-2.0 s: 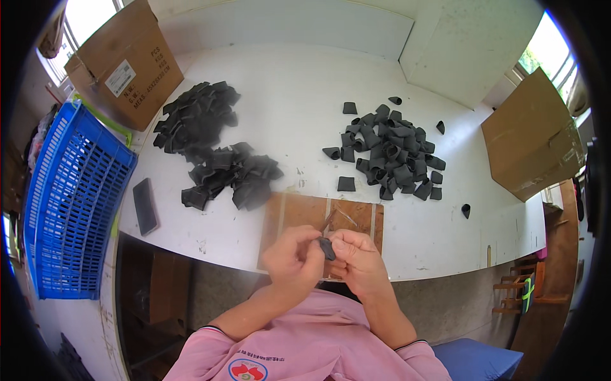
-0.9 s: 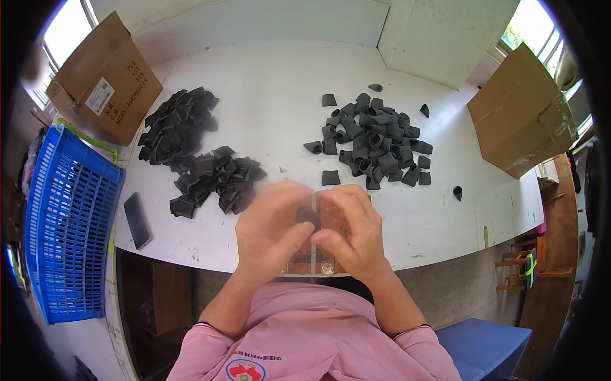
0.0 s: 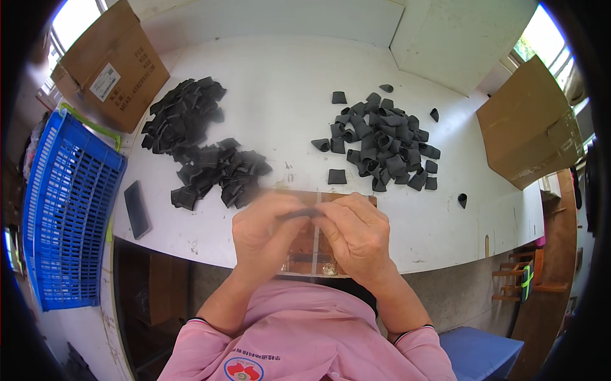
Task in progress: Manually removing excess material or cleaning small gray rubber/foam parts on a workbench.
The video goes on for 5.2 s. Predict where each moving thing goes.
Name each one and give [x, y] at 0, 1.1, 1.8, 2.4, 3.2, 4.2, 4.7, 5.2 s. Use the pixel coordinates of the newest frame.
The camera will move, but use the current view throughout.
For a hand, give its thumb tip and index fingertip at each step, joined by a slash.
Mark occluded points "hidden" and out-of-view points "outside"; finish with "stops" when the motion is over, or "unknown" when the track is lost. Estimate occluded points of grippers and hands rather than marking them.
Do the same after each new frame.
handful of gray rubber pieces: [244, 187] [240, 182] [271, 212] [276, 210] stops
gray rubber sleeve: hidden hidden hidden [274, 222] [300, 247] [313, 218] [305, 209] [290, 205]
left hand: [305, 220]/[303, 208] [249, 201]/[242, 182] [263, 245]/[262, 224] [272, 225]/[272, 214] [295, 250]/[295, 250] [293, 208]/[303, 197] [296, 206]/[291, 183] [266, 196]/[275, 199]
right hand: [315, 220]/[325, 211] [335, 216]/[328, 218] [324, 236]/[325, 237] [323, 247]/[323, 247] [304, 255]/[306, 244] [318, 199]/[320, 221] [314, 201]/[313, 213] [310, 224]/[322, 210]

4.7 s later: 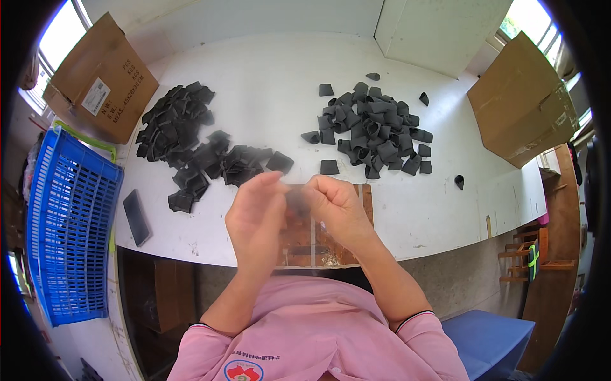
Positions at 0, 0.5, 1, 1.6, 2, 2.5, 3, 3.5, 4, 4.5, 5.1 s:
gray rubber sleeve: [297, 201] [279, 199] [306, 208] [302, 215] [298, 171] [293, 122] stops
gray rubber sleeve: hidden hidden hidden hidden [248, 208] [284, 223] [272, 224] [277, 229] [290, 242] [295, 202] [301, 207]
left hand: [282, 197]/[276, 175] [251, 190]/[260, 192] [287, 203]/[290, 195] [265, 196]/[260, 185] [237, 207]/[236, 205] [271, 233]/[269, 225] [263, 226]/[263, 226] [268, 237]/[267, 231] [283, 242]/[280, 230] [272, 201]/[282, 182] [293, 205]/[297, 197]
right hand: [301, 191]/[302, 204] [298, 214]/[308, 198] [305, 218]/[315, 215] [312, 200]/[320, 196] [294, 249]/[299, 234] [295, 236]/[302, 238] [275, 241]/[281, 217] [283, 238]/[283, 227] [302, 238]/[300, 237] [309, 180]/[311, 204] [293, 223]/[310, 192]

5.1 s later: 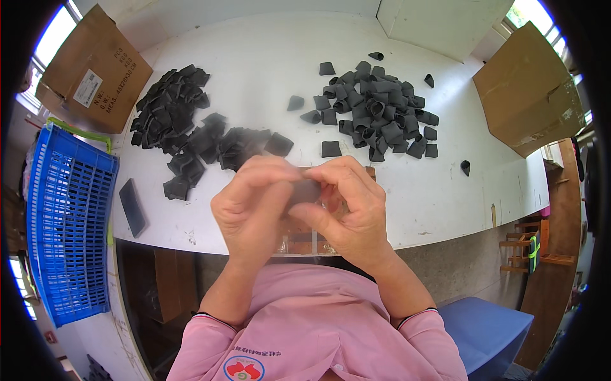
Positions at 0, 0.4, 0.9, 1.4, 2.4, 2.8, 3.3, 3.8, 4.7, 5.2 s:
gray rubber sleeve: [304, 192] [292, 194] [295, 178] hidden hidden hidden hidden hidden hidden hidden
gray rubber sleeve: [279, 145] [279, 145] [279, 145] [284, 152] [263, 200] [274, 207] [295, 221] [300, 224] [306, 188] [300, 185]
left hand: [295, 190]/[299, 182] [262, 191]/[267, 187] [283, 172]/[285, 162] [272, 146]/[273, 140] [248, 194]/[247, 189] [262, 201]/[264, 197] [295, 230]/[294, 231] [291, 225]/[289, 213] [291, 187]/[298, 172] [291, 184]/[289, 164]
right hand: [295, 211]/[313, 177] [306, 196]/[315, 194] [304, 188]/[317, 187] [327, 202]/[322, 206] [265, 215]/[278, 202] [285, 220]/[291, 216] [296, 230]/[302, 222] [312, 223]/[309, 223] [305, 171]/[308, 188] [309, 174]/[307, 180]

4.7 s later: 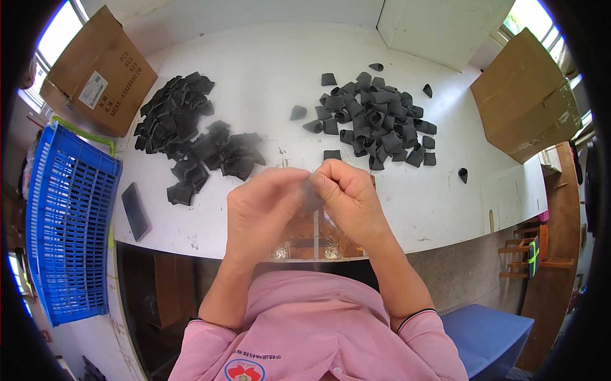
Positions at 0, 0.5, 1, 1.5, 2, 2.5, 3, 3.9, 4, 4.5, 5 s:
gray rubber sleeve: [310, 193] [305, 191] [317, 189] [295, 191] [292, 197] [312, 181] [334, 202] [349, 196] [348, 197] [346, 211] [336, 220]
left hand: [297, 193]/[304, 178] [296, 189]/[296, 170] [314, 196]/[313, 184] [257, 189]/[270, 179] [267, 195]/[276, 185] [280, 211]/[268, 179] [302, 225]/[301, 225] [336, 230]/[334, 222] [337, 227]/[334, 220] [339, 212]/[340, 215] [333, 223]/[332, 233]
right hand: [310, 177]/[312, 193] [314, 181]/[312, 186] [312, 199]/[319, 192] [306, 202]/[310, 188] [301, 206]/[314, 198] [322, 194]/[328, 197] [340, 226]/[336, 233] [352, 204]/[355, 199] [352, 203]/[356, 199] [354, 213]/[352, 215] [342, 236]/[347, 229]

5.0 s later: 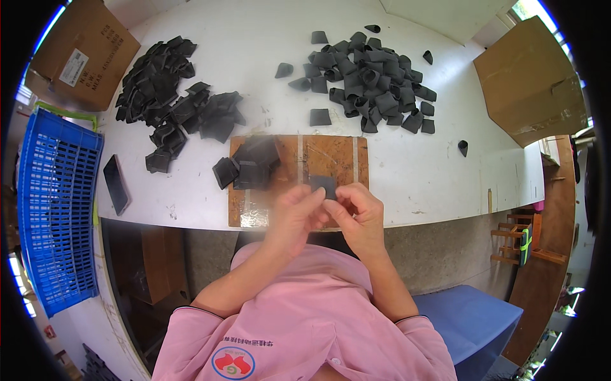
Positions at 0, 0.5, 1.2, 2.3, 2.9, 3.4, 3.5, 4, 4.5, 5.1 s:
gray rubber sleeve: hidden [232, 116] [254, 175] [283, 190] [287, 184] [279, 153] [284, 151] [296, 146] [265, 142] [268, 151]
left hand: [319, 190]/[319, 201] [232, 125]/[240, 112] [235, 155]/[235, 154] [283, 202]/[280, 199] [270, 177]/[271, 168] [262, 145]/[264, 125] [266, 147]/[260, 113] [289, 149]/[293, 136] [221, 137]/[238, 128] [231, 149]/[245, 145]
right hand: [329, 205]/[336, 198] [394, 138]/[393, 127] [280, 215]/[282, 207] [295, 204]/[295, 197] [298, 174]/[300, 193] [291, 141]/[293, 157] [299, 146]/[301, 145] [288, 159]/[299, 151] [284, 163]/[294, 145] [285, 163]/[288, 151]

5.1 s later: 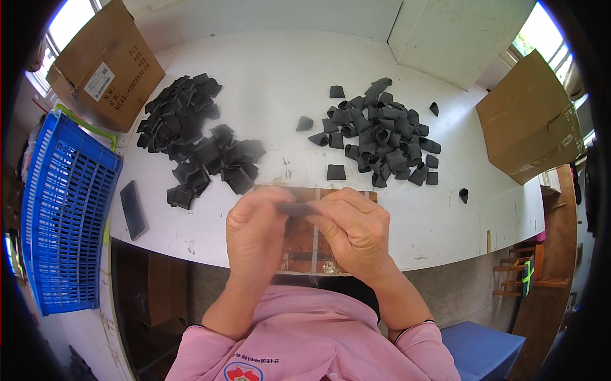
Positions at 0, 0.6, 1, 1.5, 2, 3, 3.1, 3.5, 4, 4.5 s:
gray rubber sleeve: [297, 209] [403, 130] hidden hidden hidden hidden hidden hidden hidden hidden
gray rubber sleeve: hidden hidden hidden [273, 206] [320, 266] [314, 270] [313, 269] [308, 246] [312, 250] [310, 219]
left hand: [266, 205]/[278, 202] [277, 200]/[271, 174] [281, 206]/[278, 196] [268, 205]/[271, 199] [300, 273]/[299, 267] [296, 263]/[298, 262] [299, 262]/[300, 262] [303, 255]/[300, 251] [299, 244]/[302, 235] [287, 206]/[298, 192]
right hand: [310, 218]/[314, 209] [385, 155]/[368, 160] [327, 236]/[319, 242] [308, 252]/[303, 257] [327, 222]/[306, 241] [312, 255]/[308, 254] [310, 255]/[307, 253] [306, 257]/[312, 248] [325, 243]/[320, 247] [319, 193]/[319, 214]

